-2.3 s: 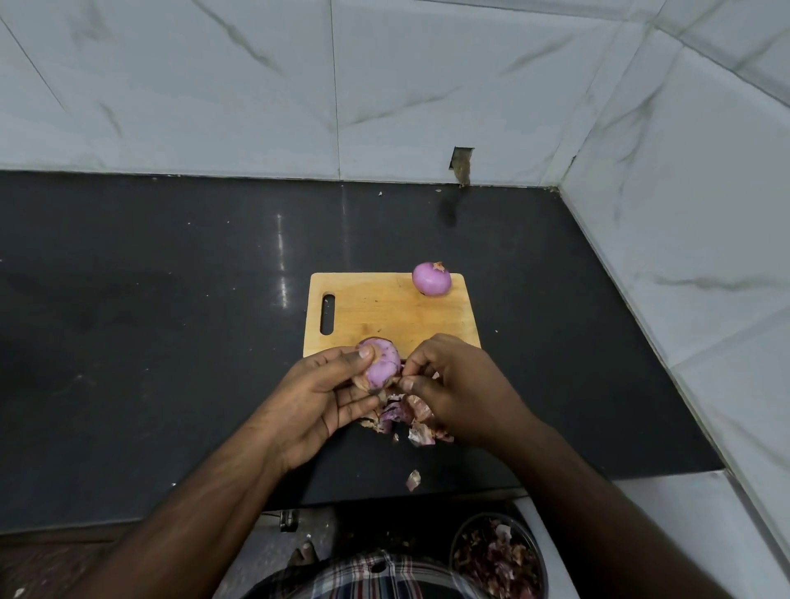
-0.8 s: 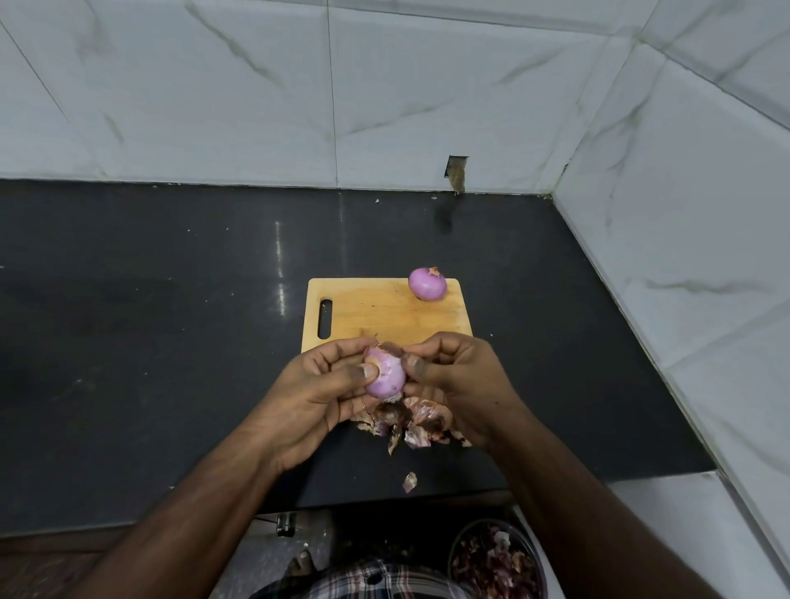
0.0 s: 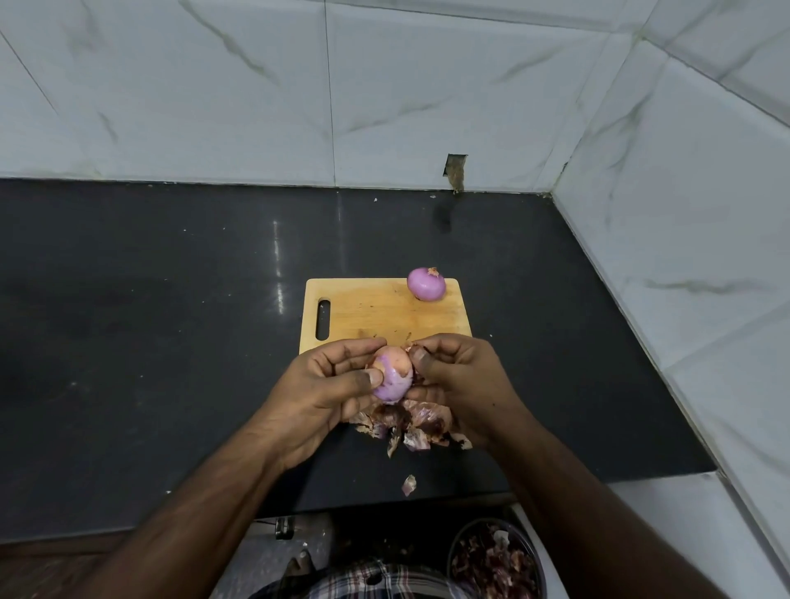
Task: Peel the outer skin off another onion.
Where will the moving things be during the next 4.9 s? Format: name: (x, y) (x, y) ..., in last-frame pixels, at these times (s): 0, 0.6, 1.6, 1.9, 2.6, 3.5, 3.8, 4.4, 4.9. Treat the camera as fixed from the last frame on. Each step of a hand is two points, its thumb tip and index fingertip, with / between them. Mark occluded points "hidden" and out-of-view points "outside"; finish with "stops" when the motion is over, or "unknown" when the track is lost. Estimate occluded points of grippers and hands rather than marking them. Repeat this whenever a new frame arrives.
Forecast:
red onion: (391, 374) (364, 364) (383, 372) (376, 367) (385, 369) (392, 359) (387, 362) stops
left hand: (379, 382)/(384, 347) (356, 358)/(370, 341) (369, 355)/(395, 352) (365, 352)/(381, 346) (381, 357)/(390, 359) (386, 355)/(393, 355) (385, 366)/(393, 345) (385, 374)/(393, 342) (381, 383)/(392, 340)
right hand: (414, 355)/(404, 360) (422, 390)/(404, 360) (415, 364)/(396, 354) (389, 394)/(395, 330) (387, 379)/(385, 341) (383, 398)/(401, 323) (390, 393)/(399, 323) (388, 381)/(403, 333) (416, 360)/(407, 336)

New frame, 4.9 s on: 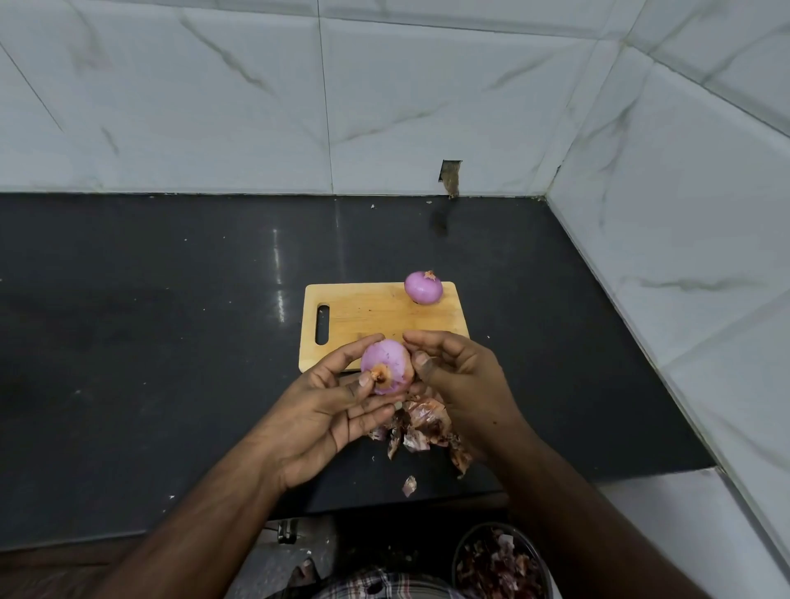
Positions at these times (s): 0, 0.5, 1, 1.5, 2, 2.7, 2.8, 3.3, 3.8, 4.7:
red onion: (388, 367) (379, 369) (376, 368) (376, 367) (379, 363) (374, 359) (376, 360) (373, 360) (375, 364) (369, 373)
left hand: (379, 383)/(389, 342) (375, 376)/(386, 346) (367, 365)/(383, 344) (369, 343)/(388, 360) (371, 340)/(390, 345) (375, 353)/(375, 333) (381, 361)/(377, 332) (381, 369)/(372, 332) (375, 367)/(369, 338) (353, 342)/(389, 376)
right hand: (413, 361)/(403, 338) (403, 370)/(397, 345) (409, 376)/(406, 366) (375, 400)/(384, 334) (392, 381)/(396, 346) (402, 360)/(399, 337) (394, 354)/(400, 337) (406, 358)/(403, 345) (413, 373)/(407, 363) (395, 356)/(383, 335)

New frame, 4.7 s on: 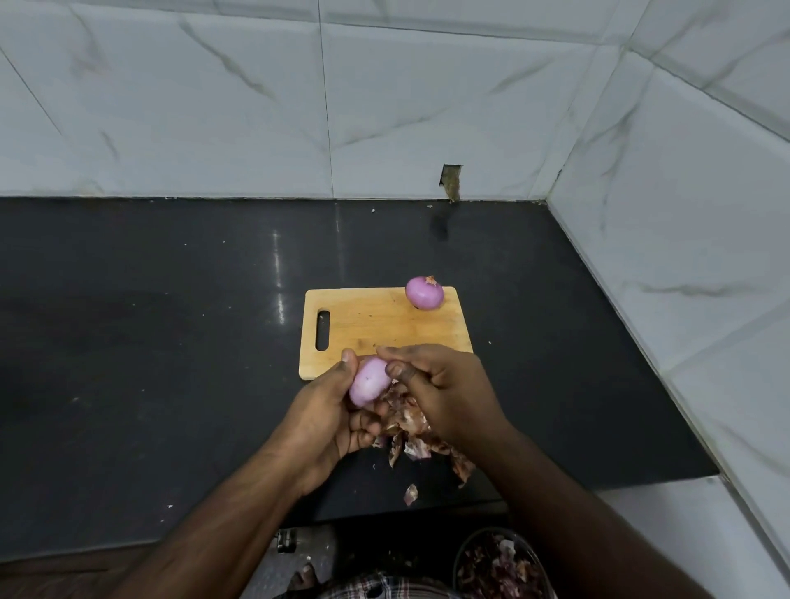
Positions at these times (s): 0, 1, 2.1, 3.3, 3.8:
left hand: (354, 349)/(390, 384) (368, 359)/(396, 376) (383, 414)/(375, 346) (386, 397)/(385, 355) (389, 400)/(385, 356)
right hand: (396, 363)/(385, 342) (395, 379)/(384, 366) (408, 394)/(399, 375) (384, 385)/(374, 354) (391, 380)/(392, 357)

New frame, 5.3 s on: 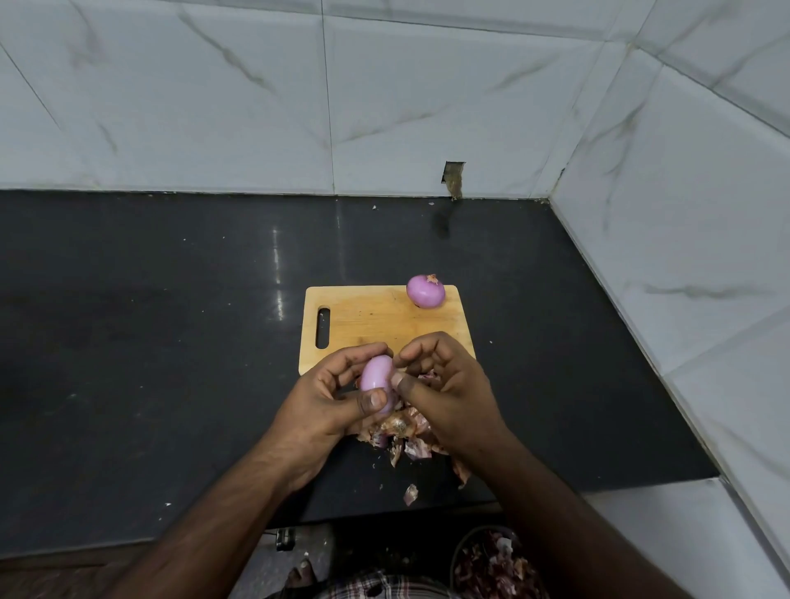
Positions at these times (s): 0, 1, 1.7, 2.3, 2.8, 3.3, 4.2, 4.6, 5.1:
red onion: (379, 383) (382, 378) (382, 381) (379, 380) (375, 379) (390, 378) (392, 388) (394, 384) (402, 389)
left hand: (387, 402)/(386, 352) (401, 401)/(394, 349) (392, 405)/(391, 353) (389, 373)/(386, 347) (362, 345)/(388, 361) (385, 375)/(390, 352) (391, 375)/(401, 375) (402, 370)/(403, 373) (413, 378)/(419, 371)
right hand: (396, 379)/(400, 361) (405, 370)/(397, 356) (399, 374)/(396, 359) (402, 379)/(398, 373) (373, 403)/(373, 342) (411, 350)/(396, 353) (427, 291)/(414, 318) (411, 289)/(399, 314) (419, 292)/(406, 310)

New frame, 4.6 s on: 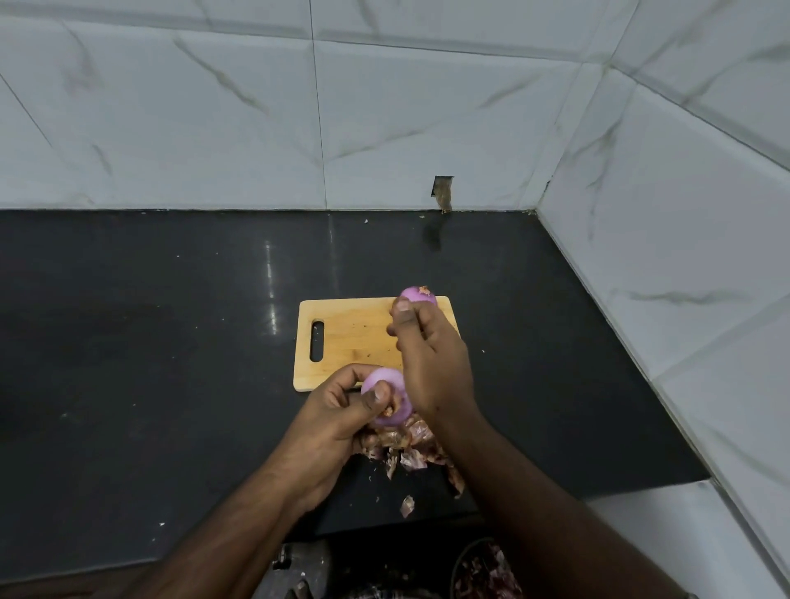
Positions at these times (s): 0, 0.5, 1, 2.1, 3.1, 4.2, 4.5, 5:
red onion: (388, 395) (395, 400) (393, 390) (379, 385) (392, 393) (377, 383) stops
left hand: (396, 381)/(397, 384) (406, 389)/(413, 381) (377, 381)/(394, 364) (368, 363)/(387, 365) (381, 365)/(410, 393) (367, 354)/(398, 386) (365, 352)/(395, 379) (366, 353)/(393, 380)
right hand: (403, 301)/(391, 326) (411, 304)/(398, 322) (436, 305)/(420, 327) (402, 369)/(395, 356) (435, 302)/(419, 323) (399, 385)/(393, 373) stops

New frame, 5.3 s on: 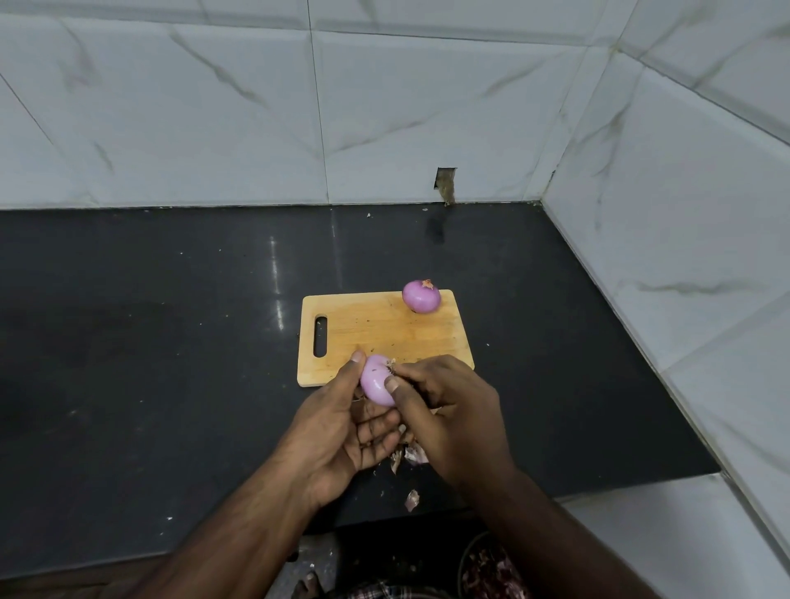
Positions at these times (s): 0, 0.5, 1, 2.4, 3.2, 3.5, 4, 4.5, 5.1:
red onion: (379, 380) (389, 383) (389, 386) (391, 388) (394, 384) (386, 403) (389, 392) (399, 382) (432, 370)
left hand: (366, 347)/(396, 376) (376, 357)/(396, 364) (389, 377)/(386, 355) (377, 321)/(400, 321) (355, 282)/(411, 304) (344, 287)/(392, 308) (309, 288)/(368, 297) (353, 280)/(396, 297) (371, 346)/(392, 358)
right hand: (400, 380)/(395, 367) (401, 373)/(395, 365) (413, 377)/(405, 357) (405, 355)/(373, 351) (393, 348)/(387, 349) (389, 357)/(373, 369) (387, 352)/(384, 362) (392, 351)/(397, 349) (469, 310)/(434, 336)

